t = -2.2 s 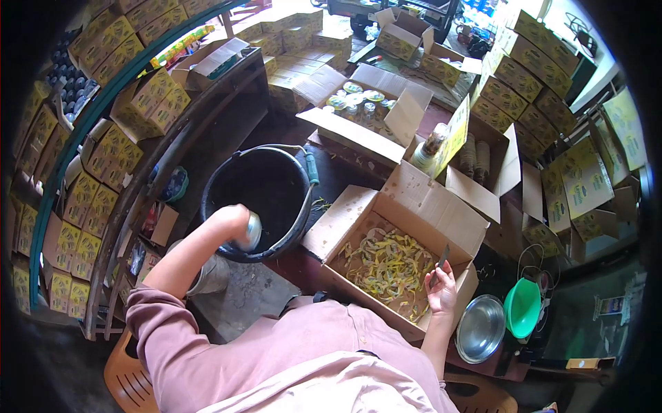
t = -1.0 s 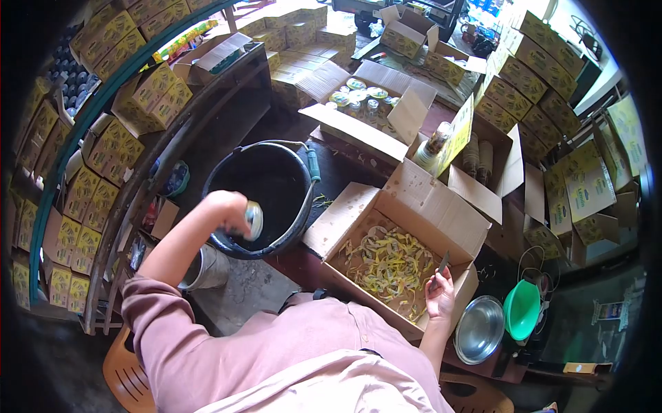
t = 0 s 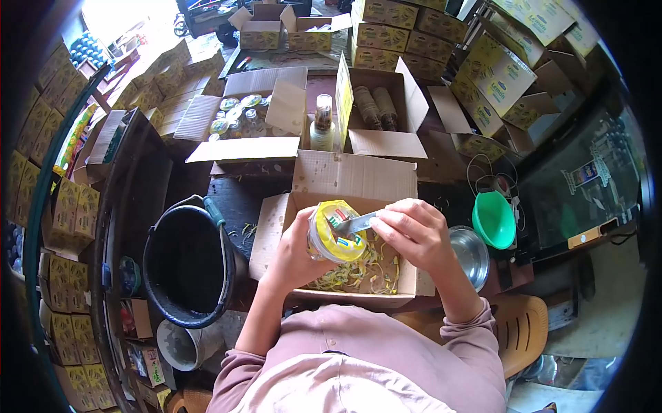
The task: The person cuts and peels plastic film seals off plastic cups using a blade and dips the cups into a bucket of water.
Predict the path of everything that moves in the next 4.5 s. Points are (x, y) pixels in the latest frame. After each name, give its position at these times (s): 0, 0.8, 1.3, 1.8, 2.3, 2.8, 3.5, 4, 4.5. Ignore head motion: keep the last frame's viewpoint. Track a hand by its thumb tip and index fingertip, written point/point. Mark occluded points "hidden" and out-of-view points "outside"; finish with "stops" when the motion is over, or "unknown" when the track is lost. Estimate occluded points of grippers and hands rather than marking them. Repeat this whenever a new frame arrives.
clear plastic cup with yellow film seal: (337, 233) (344, 241) (346, 245) (352, 259) (352, 240) (346, 252) (351, 257) (350, 256) (355, 261)
flat metal blade: (358, 224) (356, 233) (360, 239) (370, 242) (358, 233) (365, 236) (355, 241) (368, 250) (362, 253)
left hand: (343, 259)/(323, 211) (349, 270)/(339, 219) (352, 276)/(348, 224) (350, 292)/(363, 262) (348, 265)/(346, 223) (356, 266)/(342, 225) (356, 289)/(354, 235) (352, 278)/(351, 231) (355, 287)/(354, 237)
right hand: (385, 233)/(379, 223) (371, 235)/(367, 229) (378, 239)/(377, 211) (378, 250)/(378, 230) (379, 240)/(377, 223) (377, 234)/(374, 233) (371, 230)/(372, 223) (398, 243)/(391, 226) (382, 249)/(379, 232)

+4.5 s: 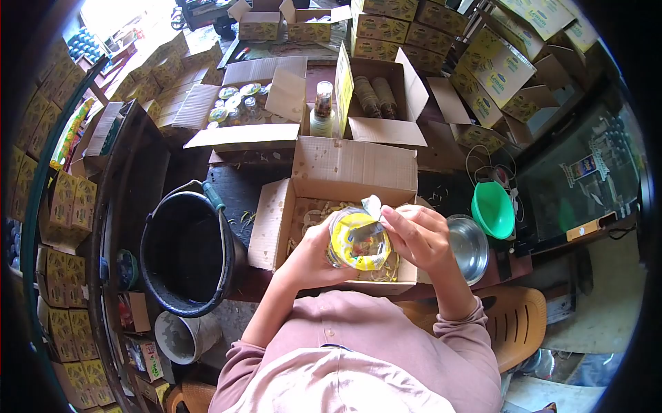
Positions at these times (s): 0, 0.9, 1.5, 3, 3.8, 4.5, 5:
clear plastic cup with yellow film seal: (358, 242) (351, 240) (356, 227) (354, 223) (361, 240) (351, 235) (351, 239)
flat metal blade: (366, 231) (367, 219) (380, 207) (363, 210) (359, 230) (368, 218) (368, 225)
left hand: (358, 269)/(357, 217) (343, 266)/(365, 226) (365, 251)/(347, 205) (353, 256)/(348, 199) (353, 279)/(372, 244) (342, 276)/(360, 226) (339, 279)/(363, 235)
right hand: (386, 228)/(384, 208) (382, 228)/(376, 217) (387, 215)/(390, 195) (385, 212)/(381, 193) (375, 225)/(374, 209) (391, 205)/(396, 195) (392, 212)/(396, 202)

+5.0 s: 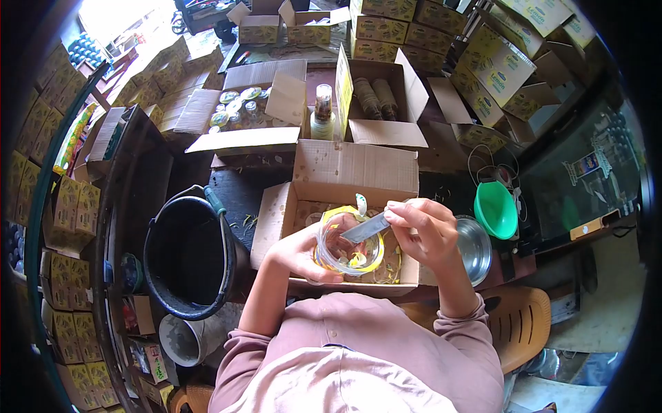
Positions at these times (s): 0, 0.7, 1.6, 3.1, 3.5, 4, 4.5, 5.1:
clear plastic cup with yellow film seal: (349, 243) (354, 247) (346, 213) (324, 219) (329, 209) (332, 208) (339, 216) (333, 214)
flat metal blade: (365, 229) (358, 229) hidden (382, 201) (379, 201) (371, 195) (372, 188) (371, 197)
left hand: (336, 283)/(361, 239) (340, 287)/(369, 242) (337, 226)/(342, 160) (345, 245)/(326, 199) (347, 236)/(315, 184) (349, 233)/(318, 185) (350, 242)/(331, 191) (349, 240)/(325, 186)
right hand: (389, 216)/(392, 206) (376, 213)/(383, 206) (378, 227)/(374, 220) (384, 217)/(388, 211) (375, 213)/(383, 210) (365, 211)/(372, 206) (373, 206)/(377, 198) (368, 215)/(376, 211)

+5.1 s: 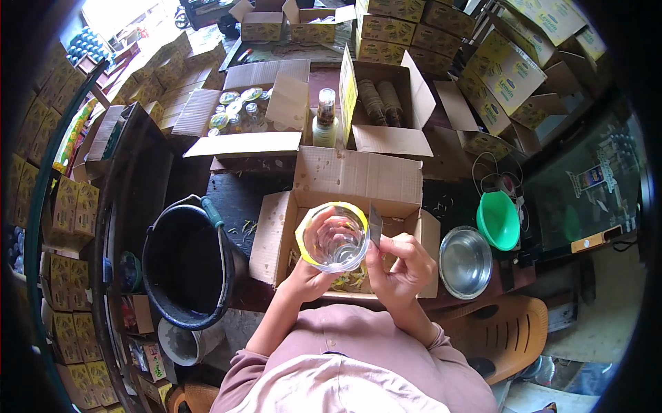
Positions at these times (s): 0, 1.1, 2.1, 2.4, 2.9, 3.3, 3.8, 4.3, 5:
clear plastic cup with yellow film seal: (334, 239) (335, 246) (336, 246) (339, 248) (343, 254) (341, 256) (337, 252) (341, 260) (335, 240)
left hand: (349, 266)/(326, 208) (321, 266)/(341, 212) (341, 276)/(331, 216) (346, 280)/(336, 219) (342, 287)/(343, 223) (338, 283)/(344, 230) (353, 289)/(341, 228) (353, 298)/(348, 237) (338, 267)/(327, 213)
right hand: (370, 244)/(378, 242) (374, 245)/(383, 243) (369, 259)/(381, 258) (374, 257)/(380, 254) (375, 250)/(382, 243) (374, 253)/(382, 246) (373, 254)/(380, 248) stops

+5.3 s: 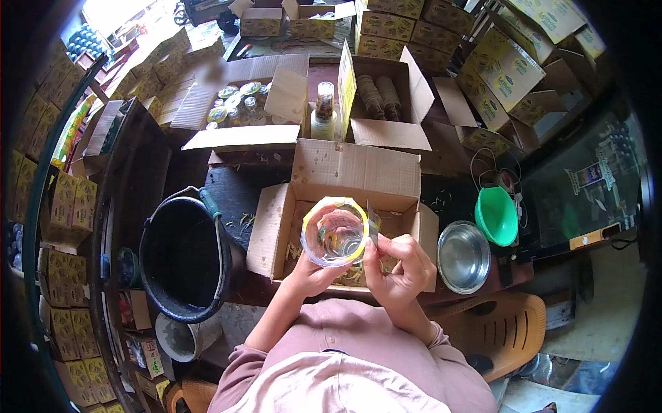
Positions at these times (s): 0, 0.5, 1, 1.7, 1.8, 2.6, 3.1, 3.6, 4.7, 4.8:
clear plastic cup with yellow film seal: (336, 233) (339, 239) (344, 243) (345, 248) (343, 248) (339, 241) (343, 243) stops
left hand: (354, 264)/(332, 206) (355, 270)/(335, 212) (353, 273)/(340, 217) (351, 283)/(346, 226) (350, 284)/(346, 225) (362, 275)/(339, 213) (359, 266)/(345, 219) (355, 271)/(345, 221) (351, 278)/(349, 220) (350, 277)/(349, 220)

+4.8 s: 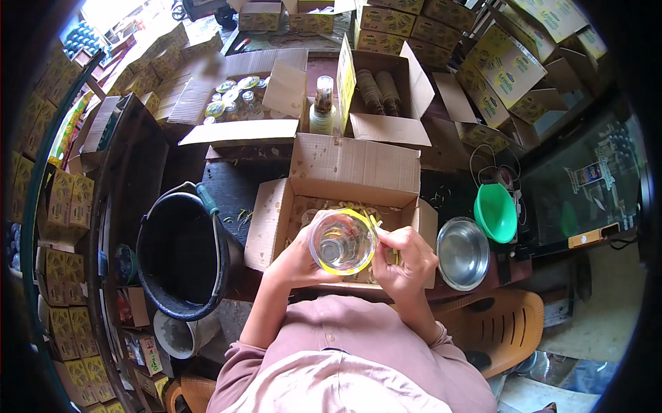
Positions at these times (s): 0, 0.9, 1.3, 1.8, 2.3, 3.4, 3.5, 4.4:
clear plastic cup with yellow film seal: (342, 243) (341, 254) (347, 263) (350, 249) (342, 242) (330, 229) (332, 233) (339, 246)
flat metal blade: (370, 222) (370, 230) (378, 240) (390, 233) (377, 228) stops
left hand: (350, 275)/(349, 217) (353, 282)/(343, 226) (359, 294)/(350, 233) (363, 281)/(353, 228) (350, 265)/(340, 217) (345, 255)/(323, 205) (347, 260)/(327, 210) (350, 275)/(341, 223)
right hand: (376, 240)/(380, 234) (374, 249)/(380, 245) (384, 258)/(388, 254) (388, 253)/(396, 251) (400, 240)/(397, 233) (376, 253)/(382, 248) (372, 251)/(378, 245) (375, 249)/(380, 243)

